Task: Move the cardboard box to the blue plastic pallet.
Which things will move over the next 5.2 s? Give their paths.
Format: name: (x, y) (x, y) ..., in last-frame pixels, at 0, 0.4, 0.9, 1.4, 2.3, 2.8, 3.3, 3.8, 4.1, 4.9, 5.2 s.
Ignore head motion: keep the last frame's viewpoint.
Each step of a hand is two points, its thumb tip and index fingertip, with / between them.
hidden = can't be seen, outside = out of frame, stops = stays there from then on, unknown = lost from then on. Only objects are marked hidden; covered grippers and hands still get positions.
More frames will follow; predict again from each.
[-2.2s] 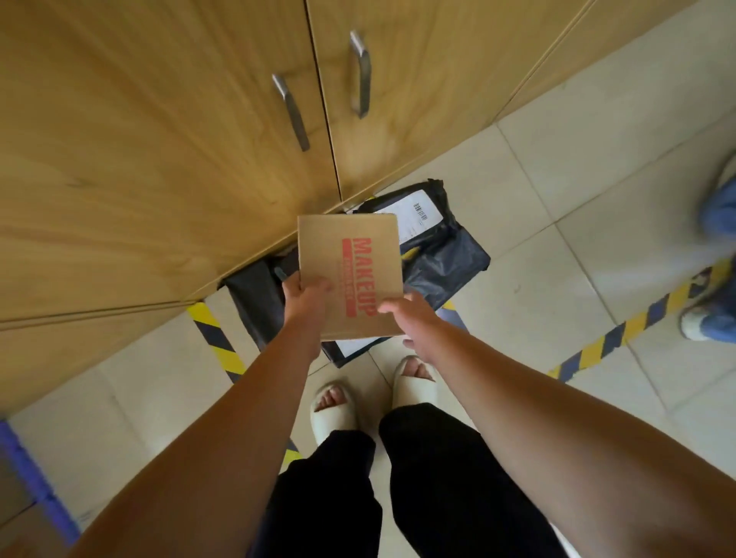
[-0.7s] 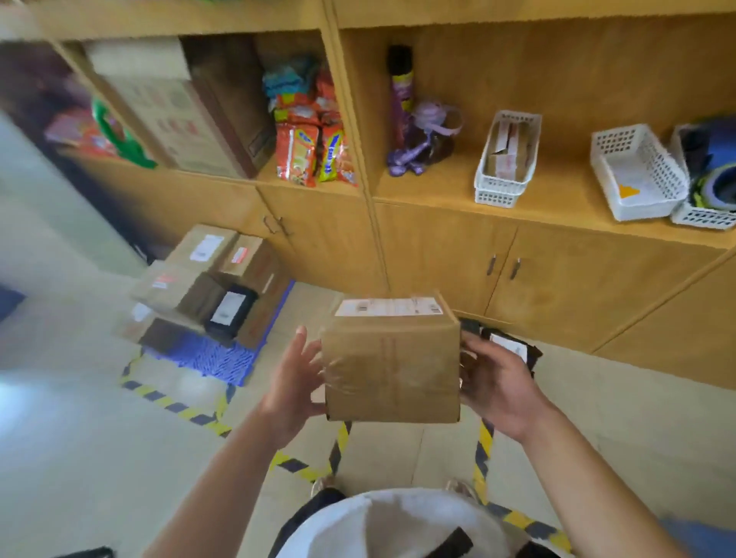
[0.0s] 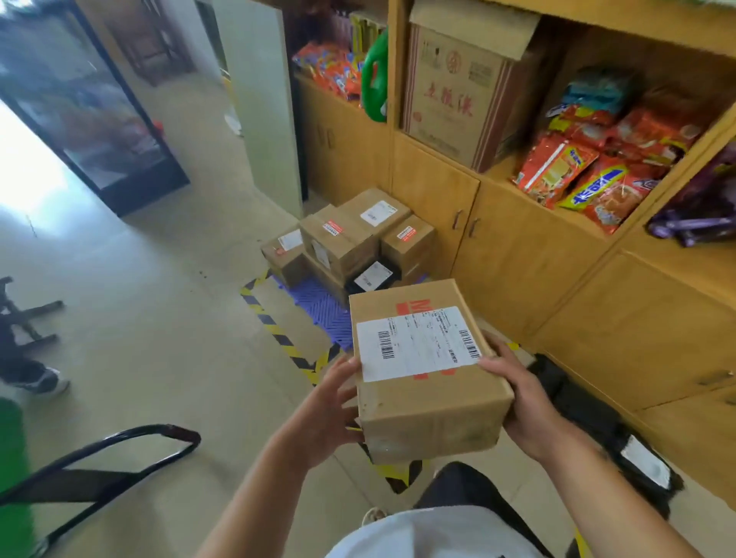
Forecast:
small cardboard box with red MAKEUP print: (425, 366) (311, 278) (205, 212) (193, 179) (259, 143) (295, 161) (339, 191) (352, 203) (351, 205) (346, 195) (344, 191)
left hand: (364, 362)/(374, 363) (261, 268)/(272, 276) (153, 194)/(179, 214) (146, 161)/(150, 134) (225, 128)/(244, 113) (277, 144)/(285, 141) (330, 185)/(330, 171) (333, 193)/(341, 181) (333, 193)/(338, 190) unknown
right hand: (476, 362)/(467, 331) (343, 251)/(342, 248) (225, 178)/(230, 180) (172, 170)/(183, 143) (245, 134)/(262, 126) (257, 181)/(267, 194) (317, 206)/(340, 213) (314, 214)/(340, 216) (314, 215)/(339, 216) (317, 198)/(337, 203) (292, 165)/(308, 175)

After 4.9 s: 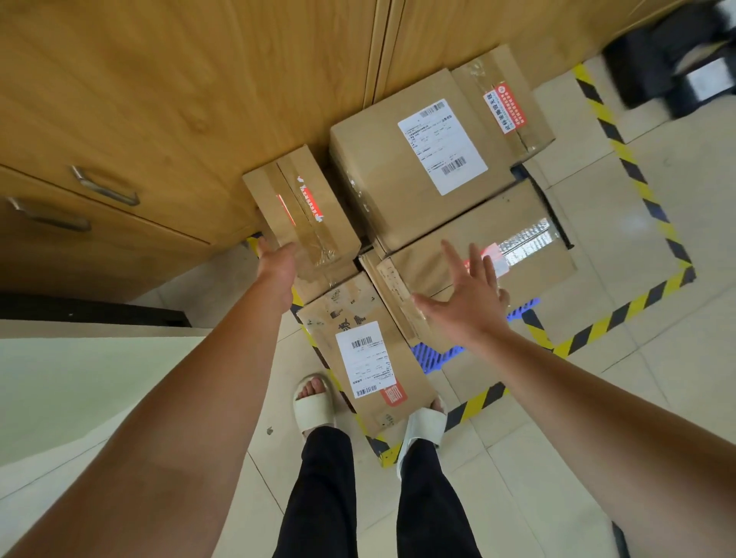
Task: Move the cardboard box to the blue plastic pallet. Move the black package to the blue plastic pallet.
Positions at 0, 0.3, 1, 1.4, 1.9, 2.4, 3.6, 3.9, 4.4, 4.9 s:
black plastic package with white label: (704, 83) (704, 83) (704, 83) (704, 83) (704, 83) (704, 83) (705, 83) (711, 78) outside outside
right hand: (414, 293)/(448, 238) (491, 372)/(516, 310) outside outside outside outside outside outside outside outside

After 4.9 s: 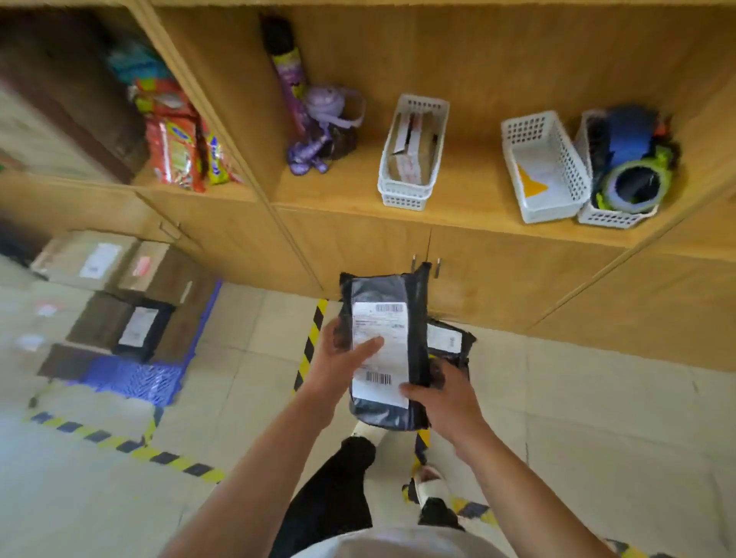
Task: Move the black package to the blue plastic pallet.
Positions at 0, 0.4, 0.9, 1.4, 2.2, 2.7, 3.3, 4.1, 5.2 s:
black plastic package with white label: (384, 349) (207, 446) outside outside outside (123, 323) stops
left hand: (379, 343)/(353, 324) (176, 501)/(187, 475) outside outside outside (65, 323)/(67, 299) (68, 322)/(65, 297) outside (284, 346)/(290, 354)
right hand: (397, 389)/(410, 368) (237, 462)/(233, 459) outside outside outside (113, 350)/(126, 343) (117, 340)/(128, 333) (20, 366)/(22, 361) (259, 443)/(266, 434)

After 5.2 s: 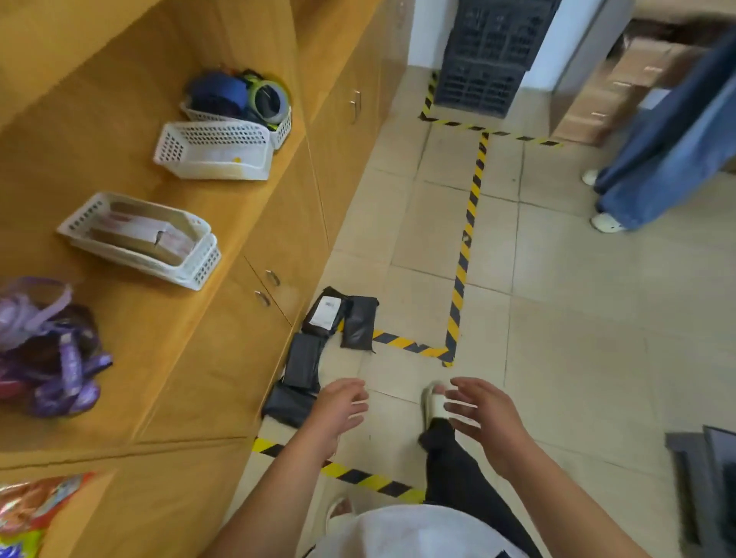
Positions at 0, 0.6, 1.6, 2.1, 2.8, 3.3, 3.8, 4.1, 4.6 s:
black plastic package with white label: (359, 322) (359, 322) (372, 312) (396, 205) (450, 116) (530, 228) outside outside outside
left hand: (359, 387)/(366, 385) (374, 309)/(378, 309) (382, 320)/(355, 315) (389, 211)/(401, 223) (422, 131)/(411, 141) (557, 258)/(517, 265) outside outside outside
right hand: (459, 389)/(449, 388) (438, 261)/(434, 268) (413, 294)/(411, 297) (419, 195)/(418, 204) (462, 99)/(440, 117) (512, 203)/(499, 217) outside outside outside

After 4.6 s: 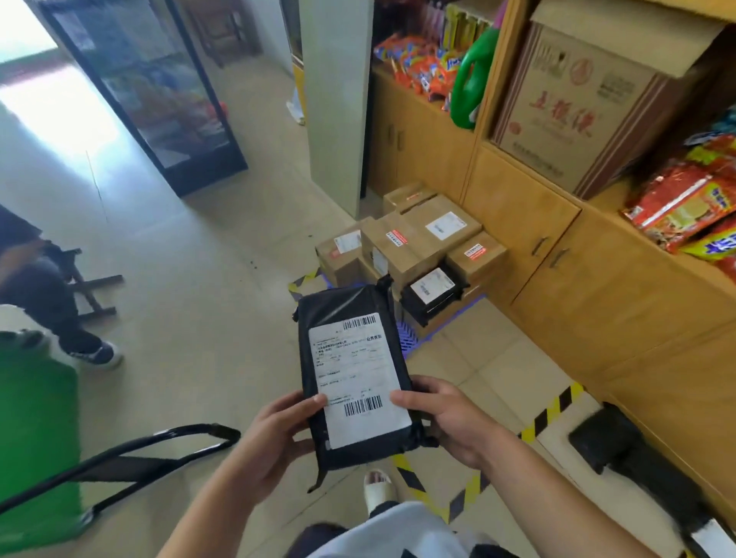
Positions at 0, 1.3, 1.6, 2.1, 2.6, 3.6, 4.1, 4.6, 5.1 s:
black plastic package with white label: (357, 377) (433, 258) (435, 259) (436, 262) (455, 238) hidden hidden hidden hidden
left hand: (324, 403)/(333, 393) (401, 256)/(404, 234) (402, 264)/(410, 245) (401, 260)/(408, 241) (441, 280)/(448, 282) outside outside outside outside
right hand: (391, 395)/(383, 388) (426, 292)/(429, 296) (426, 291)/(432, 290) (429, 287)/(437, 293) (452, 310)/(459, 321) outside outside outside outside

